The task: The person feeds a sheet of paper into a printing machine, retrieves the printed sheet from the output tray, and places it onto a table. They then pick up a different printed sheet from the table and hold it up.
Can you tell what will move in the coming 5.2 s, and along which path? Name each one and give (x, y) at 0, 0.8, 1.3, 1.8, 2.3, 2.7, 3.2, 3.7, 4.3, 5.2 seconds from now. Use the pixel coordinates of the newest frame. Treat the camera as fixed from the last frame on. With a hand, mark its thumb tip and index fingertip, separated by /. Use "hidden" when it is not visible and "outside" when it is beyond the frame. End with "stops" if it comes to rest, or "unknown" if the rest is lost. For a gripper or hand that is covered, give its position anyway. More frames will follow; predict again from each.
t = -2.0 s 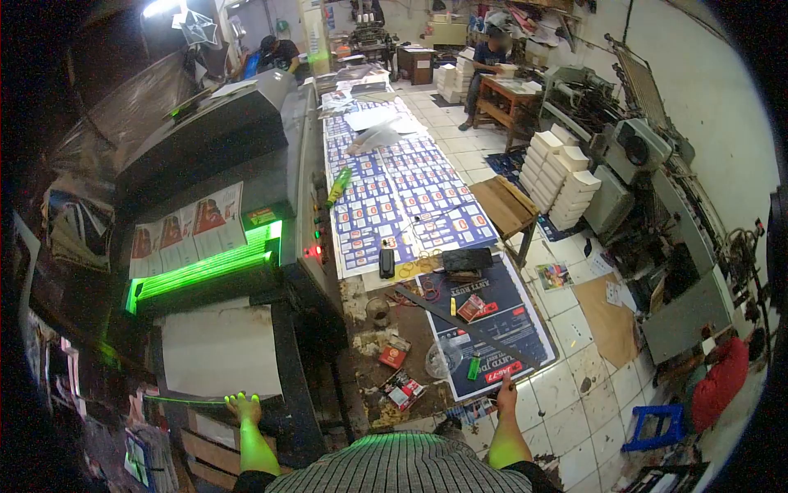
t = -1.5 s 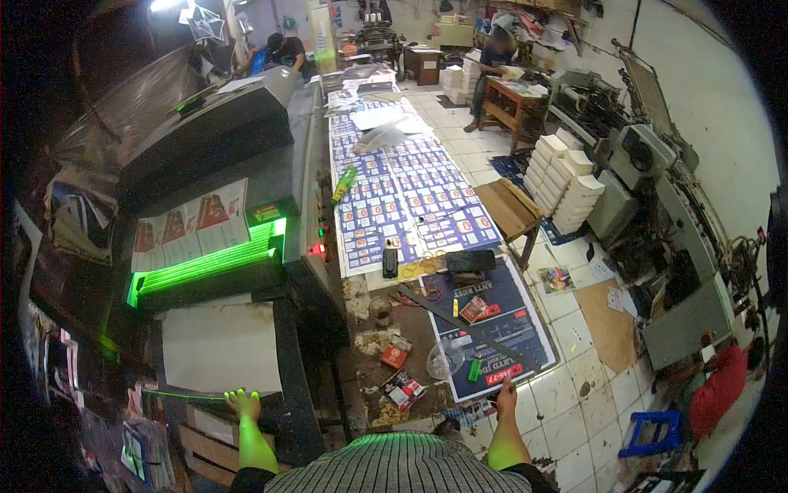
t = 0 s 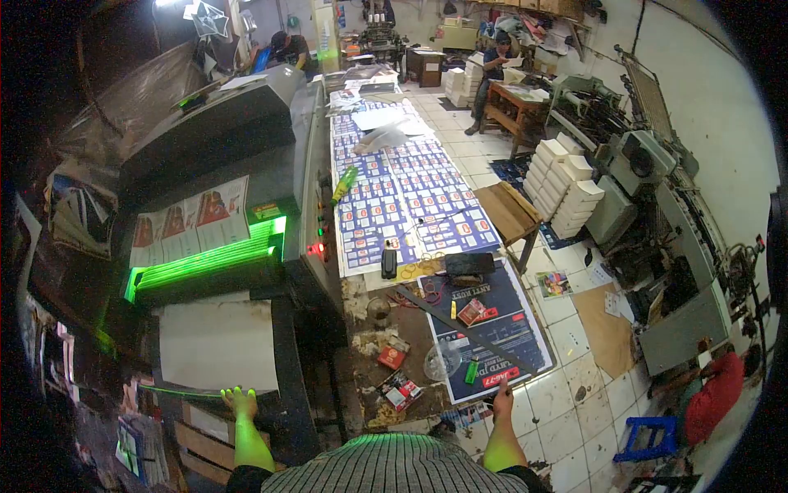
left hand: (252, 388)/(239, 385) (252, 388)/(239, 385) (252, 388)/(239, 385) (253, 389)/(238, 385) (251, 388)/(238, 385) (252, 388)/(242, 386) (253, 389)/(239, 385) (251, 387)/(235, 383) (230, 332)/(229, 333) (216, 373)/(212, 373)
right hand: (505, 375)/(499, 381) (505, 376)/(500, 380) (505, 377)/(498, 382) (505, 375)/(496, 383) (504, 375)/(498, 382) (503, 376)/(498, 380) (507, 375)/(497, 379) (506, 374)/(499, 376) (511, 410)/(515, 406) (514, 374)/(504, 387)

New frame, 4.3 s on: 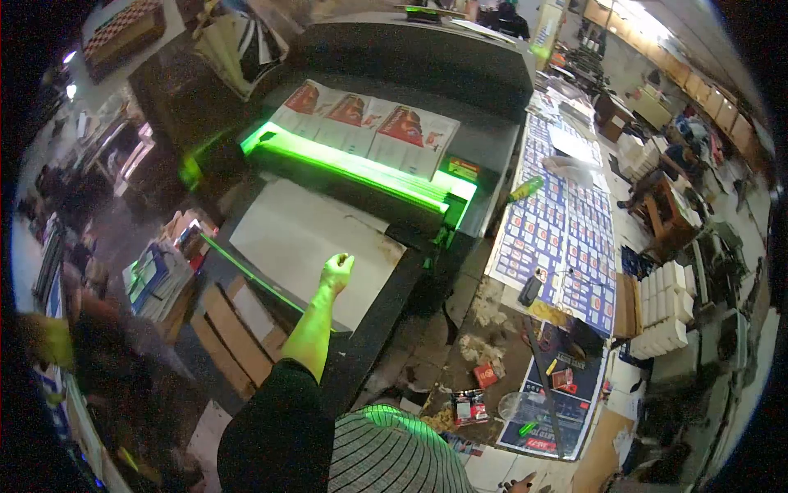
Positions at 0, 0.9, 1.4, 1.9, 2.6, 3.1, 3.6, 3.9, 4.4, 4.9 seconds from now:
left hand: (352, 255)/(346, 253) (307, 283)/(301, 278) (314, 281)/(308, 285) (309, 290)/(305, 290) stops
right hand: (523, 474)/(525, 472) (545, 446)/(527, 450) (538, 446)/(523, 454) (538, 453)/(520, 455) (537, 449)/(544, 453) stops

